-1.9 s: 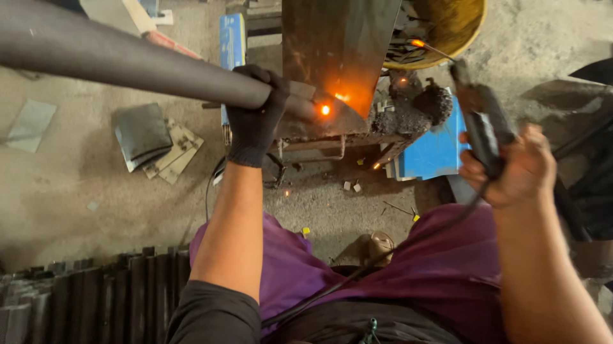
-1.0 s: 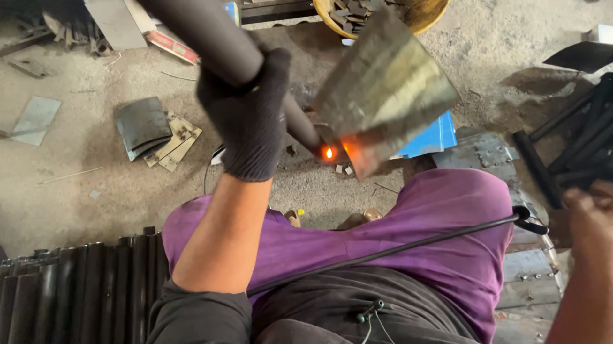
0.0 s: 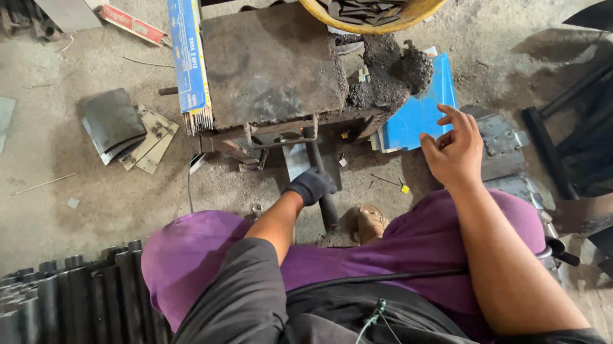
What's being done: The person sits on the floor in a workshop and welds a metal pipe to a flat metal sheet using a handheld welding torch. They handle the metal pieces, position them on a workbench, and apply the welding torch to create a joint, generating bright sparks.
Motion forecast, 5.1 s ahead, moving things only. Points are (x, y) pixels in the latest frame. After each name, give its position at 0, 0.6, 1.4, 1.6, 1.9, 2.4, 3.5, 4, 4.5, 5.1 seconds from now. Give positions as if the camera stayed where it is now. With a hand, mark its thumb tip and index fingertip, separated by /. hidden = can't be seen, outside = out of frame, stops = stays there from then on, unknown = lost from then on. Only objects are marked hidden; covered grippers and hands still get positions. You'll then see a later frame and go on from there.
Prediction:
metal pipe with attached sheet blade: (316, 177) (321, 168) (329, 173) (326, 170) (329, 169) (327, 168) (326, 168) (324, 161) (326, 165) (321, 166)
left hand: (326, 188)/(326, 193) (327, 191)/(333, 192) (325, 184)/(338, 175) (338, 210)/(336, 197) (353, 224)/(336, 213) (347, 214)/(321, 200) (343, 200)/(336, 198) (339, 174)/(336, 174) (346, 234)/(348, 202) (344, 238)/(366, 217)
right hand: (423, 136)/(440, 107) (416, 143)/(428, 114) (412, 144)/(422, 115) (412, 144)/(425, 116) (418, 150)/(434, 125) (406, 175)/(405, 158) (405, 158)/(408, 141) (407, 160)/(407, 144) (407, 162)/(409, 143) (411, 162)/(415, 143)

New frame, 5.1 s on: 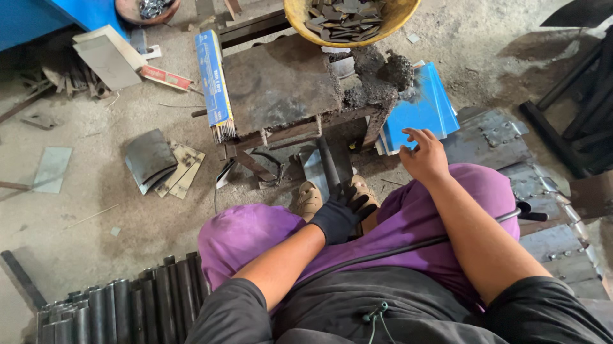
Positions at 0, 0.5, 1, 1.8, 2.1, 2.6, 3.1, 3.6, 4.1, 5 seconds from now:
metal pipe with attached sheet blade: (329, 170) (331, 172) (330, 171) (331, 174) (331, 174) (331, 174) (329, 173) (329, 174) (321, 160) (294, 130)
left hand: (358, 229)/(374, 205) (365, 230)/(376, 206) (358, 230)/(377, 205) (316, 189)/(300, 152) (301, 188)/(279, 160) (315, 199)/(315, 165) (328, 203)/(337, 174) (332, 169)/(334, 162) (303, 104)/(285, 92) (290, 119)/(307, 87)
right hand: (403, 147)/(403, 130) (403, 147)/(403, 130) (404, 147)/(405, 130) (416, 143)/(418, 126) (414, 133)/(418, 116) (418, 124)/(422, 108) (415, 125)/(419, 109) (432, 127)/(437, 111) (454, 122)/(461, 109) (436, 123)/(439, 112)

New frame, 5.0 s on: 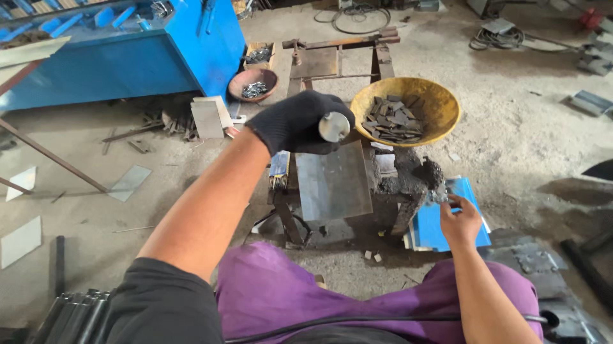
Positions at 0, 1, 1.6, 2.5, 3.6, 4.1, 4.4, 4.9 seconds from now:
metal pipe with attached sheet blade: (332, 162) (332, 137) (321, 127) stops
black welding electrode holder with cable: (549, 320) hidden hidden hidden hidden (544, 295) (543, 304) (548, 179)
small flat metal piece: hidden hidden hidden (390, 98) (334, 165) (323, 174) (314, 183) (312, 181)
left hand: (333, 147)/(349, 129) (326, 133)/(314, 105) (321, 134)/(317, 137) (320, 141)/(316, 138) (335, 166)/(337, 166) (321, 178)/(324, 176) (315, 189)/(316, 188) (313, 187)/(313, 186)
right hand: (446, 204)/(450, 197) (452, 208)/(457, 201) (413, 127)/(418, 118) (393, 106)/(388, 97) (373, 167)/(376, 153) (546, 273)/(557, 280) (536, 281)/(521, 286) (526, 184)/(547, 175)

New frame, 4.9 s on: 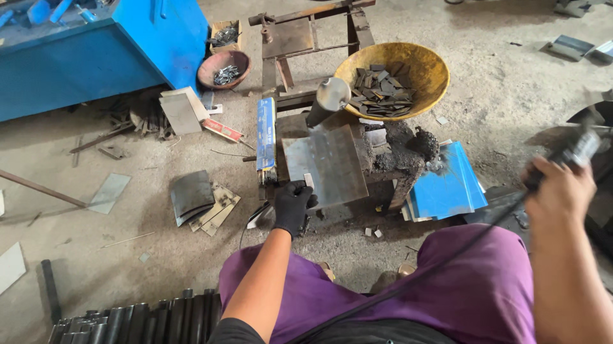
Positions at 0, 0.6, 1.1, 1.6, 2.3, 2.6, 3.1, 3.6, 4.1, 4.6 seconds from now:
black welding electrode holder with cable: (565, 161) (373, 136) (361, 135) (351, 139) (351, 153) (350, 159) (349, 161) (339, 146) stops
small flat metal piece: (308, 181) (307, 156) (304, 133) (304, 133) (303, 130) (302, 133) (303, 136) (305, 138) stops
left hand: (310, 188)/(310, 186) (309, 161)/(305, 163) (307, 139)/(296, 137) (310, 136)/(304, 137) (306, 134)/(301, 136) (307, 135)/(301, 135) (306, 142)/(305, 141) (310, 140)/(305, 142) stops
right hand: (538, 163)/(561, 150) (385, 123)/(370, 138) (371, 126)/(360, 138) (361, 130)/(350, 142) (361, 136)/(347, 144) (359, 138)/(344, 145) (355, 138)/(345, 142) (345, 138)/(339, 148) (343, 137)/(336, 141) (343, 136)/(335, 141)

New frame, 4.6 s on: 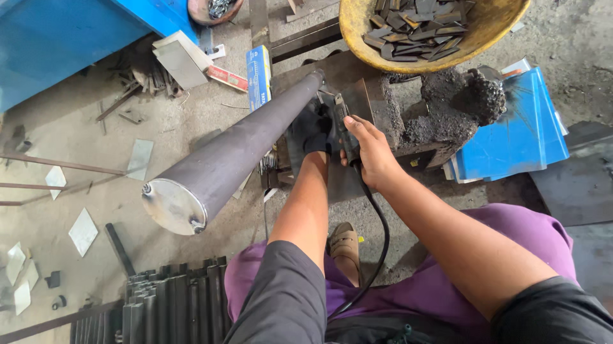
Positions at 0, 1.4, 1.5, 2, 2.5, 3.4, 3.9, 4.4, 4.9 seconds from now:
right hand: (349, 120)/(345, 117) (351, 121)/(348, 116) (351, 121)/(348, 116) (351, 120)/(348, 116) (350, 122)/(344, 118) (362, 112)/(348, 124) (362, 114)/(353, 125) (338, 135)/(347, 114) (341, 131)/(343, 119)

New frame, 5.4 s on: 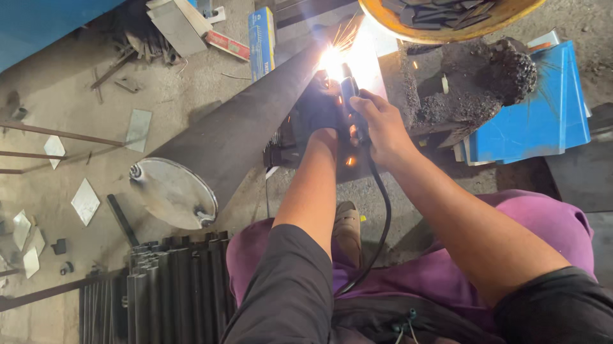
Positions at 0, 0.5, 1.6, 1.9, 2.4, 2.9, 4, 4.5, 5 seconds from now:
metal pipe with attached sheet blade: (278, 103) (278, 103) (278, 103) (278, 103) (278, 103) (286, 134) (278, 211) (291, 188) (326, 193)
black welding electrode holder with cable: (354, 103) (357, 102) (371, 91) (390, 90) (399, 117) (382, 89) (365, 100) stops
left hand: (330, 79)/(323, 81) (329, 81)/(323, 83) (330, 75)/(326, 75) (318, 78)/(312, 74) (311, 81)/(296, 70) (305, 95)/(289, 72) (322, 108)/(301, 72) (320, 106)/(298, 74) (320, 105)/(292, 71)
right hand: (356, 104)/(357, 92) (357, 98)/(353, 90) (371, 85)/(369, 76) (393, 82)/(390, 74) (402, 79)/(388, 72) (371, 101)/(386, 81) (353, 127)/(369, 93) (354, 125)/(366, 94) (358, 122)/(362, 98)

